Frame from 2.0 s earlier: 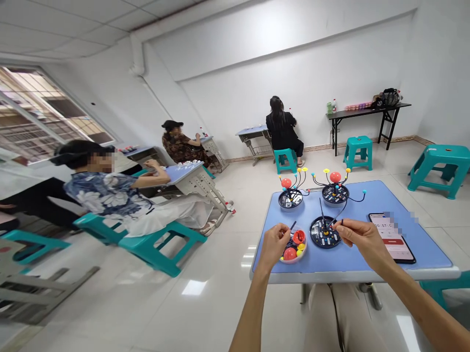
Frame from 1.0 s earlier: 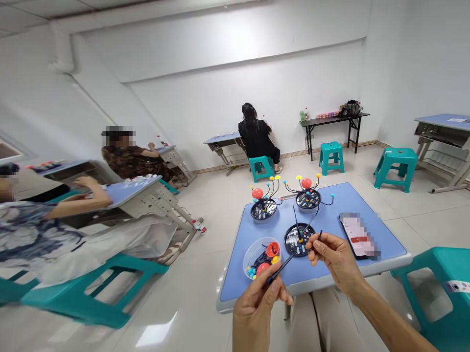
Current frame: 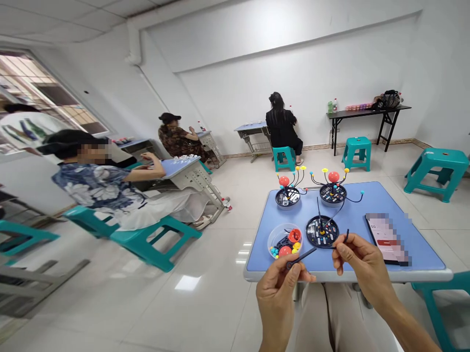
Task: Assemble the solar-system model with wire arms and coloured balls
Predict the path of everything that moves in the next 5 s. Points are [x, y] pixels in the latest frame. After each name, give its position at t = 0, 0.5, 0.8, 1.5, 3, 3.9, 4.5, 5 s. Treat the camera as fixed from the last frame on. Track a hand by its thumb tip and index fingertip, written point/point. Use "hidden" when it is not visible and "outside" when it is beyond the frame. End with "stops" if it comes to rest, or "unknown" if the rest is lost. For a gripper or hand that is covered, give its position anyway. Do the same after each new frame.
long black connector rod: [302, 257] [305, 257] [313, 257] [318, 253] [317, 262] [314, 260] [318, 260] [317, 231]
long curved black wire arm: [343, 242] [342, 244] [346, 241] [351, 240] [346, 249] [343, 248] [343, 259] [313, 238]
left hand: [297, 264]/[297, 257] [296, 264]/[296, 260] [304, 262]/[304, 257] [311, 258]/[312, 253] [314, 268]/[313, 254] [306, 266]/[308, 257] [313, 258]/[315, 253] [318, 226]/[317, 217]
right hand: [337, 243]/[334, 248] [338, 243]/[333, 251] [341, 239]/[336, 247] [347, 239]/[341, 247] [341, 248]/[335, 252] [341, 245]/[337, 257] [337, 258]/[334, 266] [329, 242]/[320, 231]

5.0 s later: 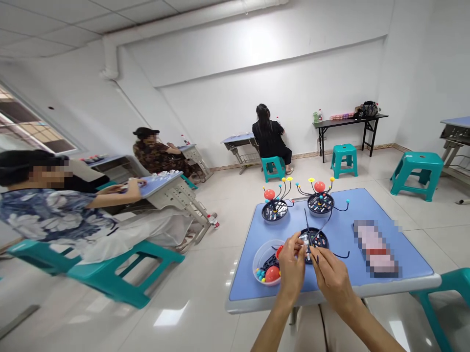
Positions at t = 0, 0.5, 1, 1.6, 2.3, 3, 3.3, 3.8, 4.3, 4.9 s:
left hand: [306, 242]/[304, 232] [305, 242]/[306, 236] [307, 235]/[305, 232] [308, 239]/[305, 238] [314, 268]/[312, 265] [265, 267]/[268, 272] [259, 269]/[264, 276] [256, 260]/[262, 267] [254, 260]/[263, 263] [257, 259]/[262, 260]
right hand: [316, 259]/[306, 249] [320, 247]/[306, 237] [313, 229]/[309, 236] [314, 235]/[311, 241] [314, 237]/[312, 243] [309, 226]/[307, 230] [276, 247]/[276, 254] [272, 260]/[269, 260] [272, 260]/[268, 257] [267, 255]/[267, 255]

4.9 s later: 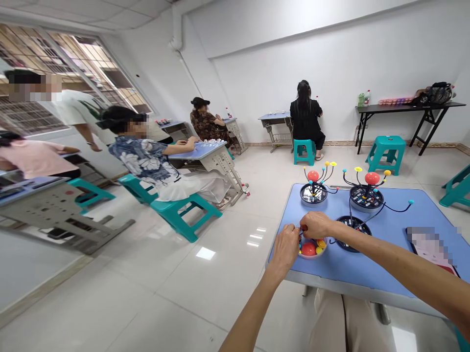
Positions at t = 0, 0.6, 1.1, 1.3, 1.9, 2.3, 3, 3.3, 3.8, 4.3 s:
medium curved black wire arm: [303, 230] [320, 210] [354, 239] [357, 241] [369, 264] [379, 272] [381, 271] [382, 271] [383, 269] [380, 274]
medium black connector rod: hidden hidden [311, 225] [318, 232] [337, 277] [346, 277] [354, 283] [354, 282] [354, 283] [358, 285]
left hand: [296, 235]/[300, 237] [304, 233]/[310, 232] [304, 227]/[308, 226] [318, 234]/[318, 231] [338, 275]/[333, 267] [353, 288]/[348, 268] [355, 294]/[359, 279] [354, 291]/[357, 278] [355, 291]/[359, 277] [355, 293]/[361, 281]
right hand: [306, 234]/[305, 234] [322, 215]/[323, 216] [355, 236]/[354, 241] [354, 241]/[349, 241] [373, 262]/[363, 267] [384, 272]/[373, 277] [382, 271]/[373, 280] [385, 267]/[376, 276] [385, 266]/[375, 278] [378, 273]/[371, 285]

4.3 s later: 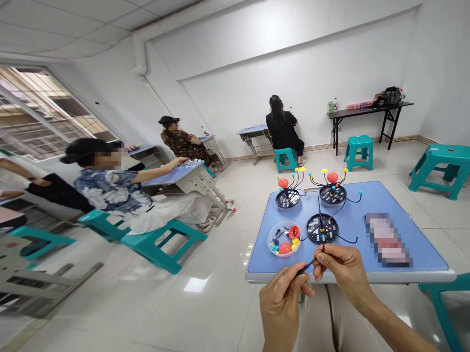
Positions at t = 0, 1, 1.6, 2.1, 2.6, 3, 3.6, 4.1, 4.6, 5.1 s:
medium curved black wire arm: [319, 255] [316, 215] [316, 215] hidden hidden hidden hidden hidden hidden hidden
medium black connector rod: [305, 268] [324, 212] [322, 212] [322, 216] hidden hidden hidden hidden hidden hidden
short curved black wire arm: hidden hidden hidden hidden hidden hidden hidden [274, 217] [287, 215] [286, 233]
short black connector rod: hidden hidden hidden hidden hidden hidden hidden hidden [283, 230] [274, 250]
left hand: [302, 275]/[308, 264] [322, 219]/[318, 209] [318, 217]/[322, 213] [319, 221]/[321, 223] [321, 223]/[318, 216] [275, 242]/[280, 235] [251, 263]/[258, 260] [269, 239]/[274, 244] [274, 235]/[279, 239] [269, 255]/[277, 247]
right hand: [315, 254]/[315, 266] [327, 207]/[333, 209] [325, 212]/[328, 211] [326, 218]/[325, 215] [333, 214]/[331, 208] [315, 211]/[315, 215] [285, 233]/[282, 238] [284, 219]/[281, 221] [285, 216]/[289, 218] [281, 239]/[284, 243]

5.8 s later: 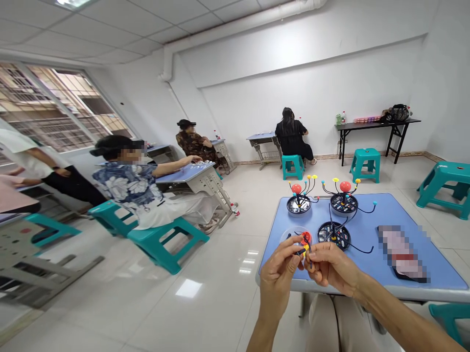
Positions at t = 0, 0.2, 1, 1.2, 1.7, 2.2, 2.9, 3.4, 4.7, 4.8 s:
short curved black wire arm: [308, 258] [313, 264] [318, 261] [325, 261] [338, 248] [334, 251] stops
short black connector rod: [300, 252] [309, 257] [312, 255] [316, 258] [319, 257] [320, 261] [317, 261] [323, 260] stops
left hand: [297, 256]/[303, 251] [308, 258]/[315, 255] [311, 261]/[311, 253] [311, 262]/[309, 256] [320, 261]/[319, 252] [321, 269]/[320, 259] [318, 266]/[318, 258] [324, 263]/[325, 255] stops
right hand: [307, 256]/[312, 266] [311, 264]/[314, 275] [318, 260]/[316, 259] [325, 260]/[318, 255] [339, 248]/[334, 252] [335, 249]/[335, 257] [337, 252]/[333, 261] [342, 255]/[341, 266] [341, 252]/[339, 259] [340, 253]/[338, 259]

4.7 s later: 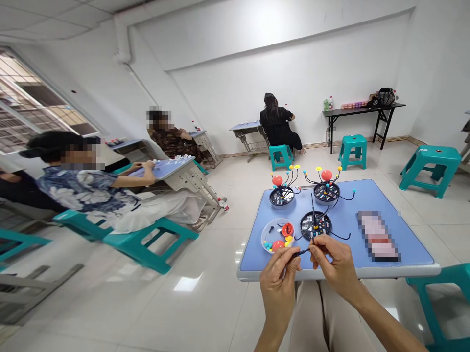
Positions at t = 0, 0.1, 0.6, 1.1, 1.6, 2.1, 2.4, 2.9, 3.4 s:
short curved black wire arm: [310, 247] [310, 247] [308, 249] [311, 214] [301, 194] [306, 204] [304, 206] [303, 208] [303, 210]
short black connector rod: [297, 254] [297, 255] [299, 258] [315, 213] [307, 203] [310, 210] [309, 214] [310, 214] [310, 218]
left hand: [299, 257]/[301, 250] [299, 257]/[301, 250] [302, 260]/[304, 252] [313, 217]/[313, 206] [313, 205]/[311, 209] [317, 207]/[312, 212] [317, 211]/[311, 216] [317, 215]/[309, 221] [315, 213]/[307, 221]
right hand: [313, 246]/[311, 253] [312, 247]/[310, 253] [308, 246]/[308, 254] [317, 205]/[321, 205] [310, 202]/[304, 203] [318, 212]/[318, 217] [317, 214]/[316, 218] [314, 218]/[313, 217] [322, 216]/[321, 216]

